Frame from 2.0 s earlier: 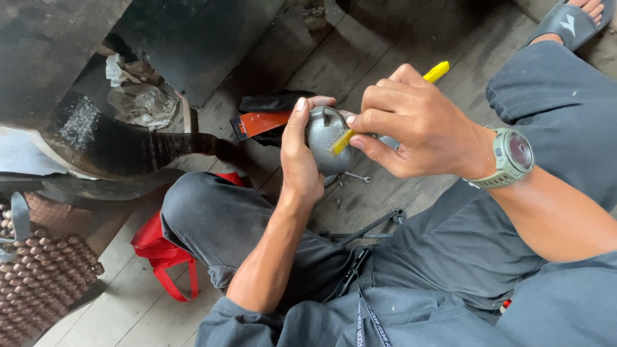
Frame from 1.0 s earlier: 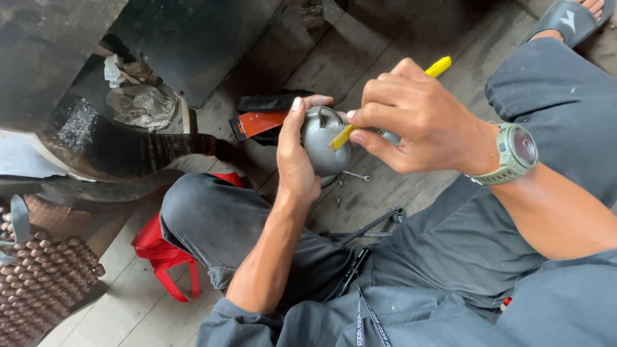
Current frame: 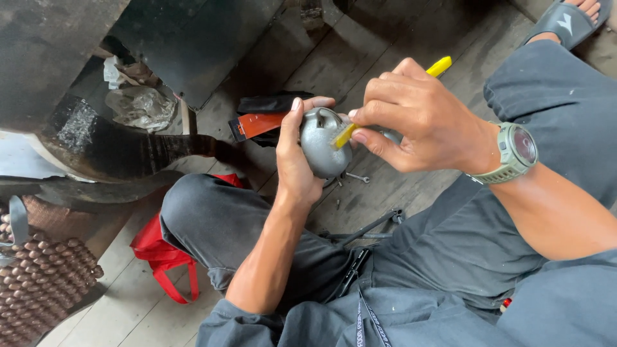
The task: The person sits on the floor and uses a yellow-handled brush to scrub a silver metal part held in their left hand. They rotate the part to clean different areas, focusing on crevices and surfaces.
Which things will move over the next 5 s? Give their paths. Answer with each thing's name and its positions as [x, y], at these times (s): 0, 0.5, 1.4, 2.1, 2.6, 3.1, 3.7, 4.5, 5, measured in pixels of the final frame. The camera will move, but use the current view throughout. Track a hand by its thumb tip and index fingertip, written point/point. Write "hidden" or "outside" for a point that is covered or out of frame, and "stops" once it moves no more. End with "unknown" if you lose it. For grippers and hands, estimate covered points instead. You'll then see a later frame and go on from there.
silver domed metal part: [326, 142] [324, 141] [320, 140] [317, 137] [317, 135] [317, 131] [320, 129] [323, 126] [326, 124]
yellow-handled brush: [391, 102] [387, 107] [383, 113] [385, 108] [383, 116] [382, 118] [379, 123] [386, 111] [397, 99]
left hand: [292, 106]/[329, 101] [292, 104]/[331, 100] [287, 103]/[324, 98] [283, 102]/[318, 98] [282, 101]/[315, 98] [282, 100]/[315, 97] [286, 102]/[317, 96] stops
right hand: [356, 133]/[354, 121] [353, 139]/[350, 127] [351, 144]/[348, 134] [350, 138]/[349, 128] [348, 144]/[346, 137] [346, 145]/[344, 138] [344, 151]/[340, 142] [349, 137]/[348, 129] [359, 125]/[357, 114]

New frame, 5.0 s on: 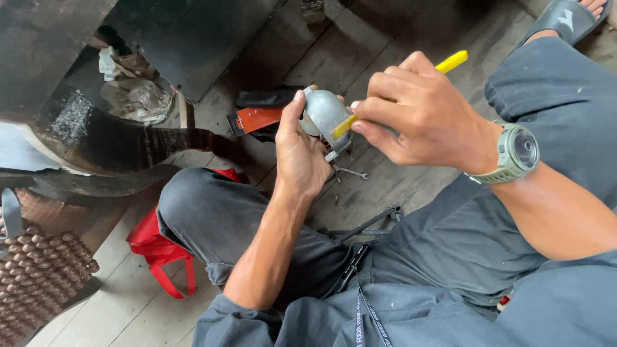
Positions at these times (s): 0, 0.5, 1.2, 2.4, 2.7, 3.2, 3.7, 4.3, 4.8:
yellow-handled brush: [398, 94] [389, 105] [396, 95] [393, 103] [379, 122] [399, 101] [391, 107] [393, 107] [387, 114]
left hand: [295, 97]/[318, 87] [300, 98]/[321, 91] [299, 94]/[326, 93] [295, 92]/[329, 96] [296, 91]/[333, 97] [292, 94]/[332, 97] [288, 93]/[327, 95] stops
right hand: [359, 121]/[357, 110] [351, 132]/[350, 122] [355, 122]/[355, 111] [353, 132]/[353, 123] [344, 151]/[342, 143] [356, 127]/[358, 120] [351, 132]/[353, 125] [348, 135]/[349, 125] [342, 140]/[351, 133]

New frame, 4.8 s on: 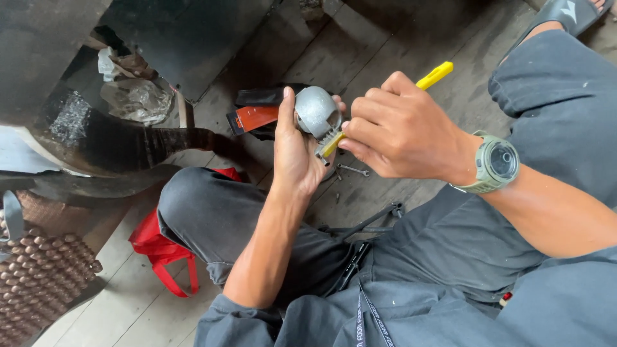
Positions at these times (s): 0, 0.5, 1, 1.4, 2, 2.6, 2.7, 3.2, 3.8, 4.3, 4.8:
silver domed metal part: [316, 115] [315, 120] [317, 120] [319, 122] [321, 123] stops
yellow-handled brush: [386, 110] [405, 82] [389, 95] [385, 106] [388, 103] [398, 84] [389, 98] [386, 98] [397, 87] [392, 105] [399, 118]
left hand: [283, 91]/[322, 90] [284, 92]/[317, 86] [292, 92]/[327, 81] [295, 93]/[335, 83] [298, 99]/[337, 85] [302, 101]/[329, 86] [302, 99]/[331, 85] [300, 96]/[334, 85] [298, 94]/[334, 77] [296, 96]/[341, 82] [290, 100]/[318, 72]
right hand: [341, 137]/[350, 130] [360, 108]/[364, 94] [348, 125]/[357, 114] [346, 131]/[352, 122] [349, 132]/[353, 125] [358, 112]/[360, 105] [355, 130]/[353, 123] [351, 129]/[349, 121] [357, 115]/[357, 108] [352, 134]/[354, 122] [361, 139]/[364, 133]

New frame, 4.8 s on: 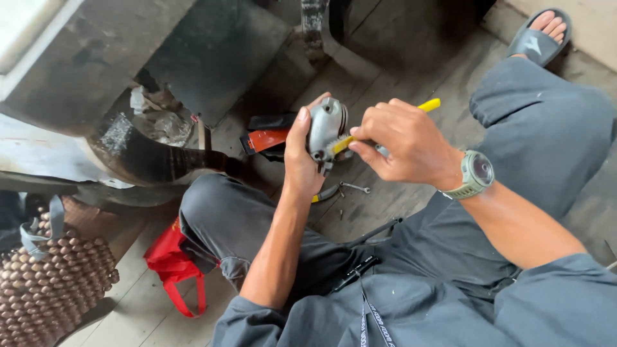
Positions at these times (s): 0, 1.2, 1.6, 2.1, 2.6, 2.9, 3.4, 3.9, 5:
silver domed metal part: [327, 130] [319, 138] [316, 119] [310, 91] [308, 103] [311, 100] [309, 100] [302, 96] [301, 98]
yellow-handled brush: [384, 126] [398, 96] [391, 52] [394, 77] [354, 55] [357, 55] [361, 63] [349, 81] [330, 95]
left hand: [299, 112]/[322, 92] [295, 137]/[313, 104] [276, 105]/[314, 87] [278, 66]/[307, 58] [284, 79]/[307, 78] [284, 76]/[307, 76] [275, 80]/[299, 77] [268, 82]/[286, 72] [266, 84]/[284, 69]
right hand: [353, 142]/[357, 138] [365, 101]/[366, 99] [362, 59]/[357, 51] [368, 84]/[367, 72] [324, 82]/[333, 75] [328, 76]/[337, 71] [333, 75]/[343, 78] [332, 81]/[349, 89] [332, 93]/[344, 100]

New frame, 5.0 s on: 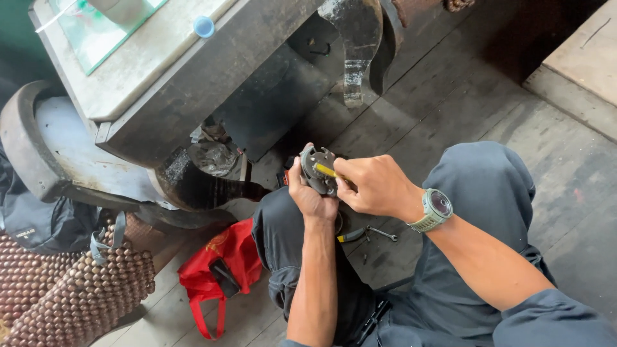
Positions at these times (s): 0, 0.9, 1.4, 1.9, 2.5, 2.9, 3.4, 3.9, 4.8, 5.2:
silver domed metal part: [319, 170] [320, 170] [316, 169] [314, 170] [321, 169] [322, 170] [324, 170] [322, 168] [326, 170] [331, 182]
yellow-handled brush: [339, 176] [344, 185] [343, 181] [342, 186] [342, 180] [343, 180] [339, 173] [332, 173] [342, 178] [346, 190]
left hand: [293, 158]/[309, 146] [301, 163]/[311, 142] [292, 163]/[304, 149] [286, 160]/[305, 151] [295, 154]/[315, 147] [293, 157]/[311, 147] [299, 162]/[313, 153] [298, 160]/[312, 154] [304, 159]/[319, 157] [308, 170]/[324, 166]
right hand: [341, 175]/[350, 181] [339, 185]/[345, 185] [341, 183]/[346, 182] [342, 188]/[345, 187] [338, 182]/[344, 180] [349, 183]/[349, 180] [342, 173]/[345, 177] [336, 175]/[336, 178] [347, 185]/[348, 184] [352, 198]/[353, 196]

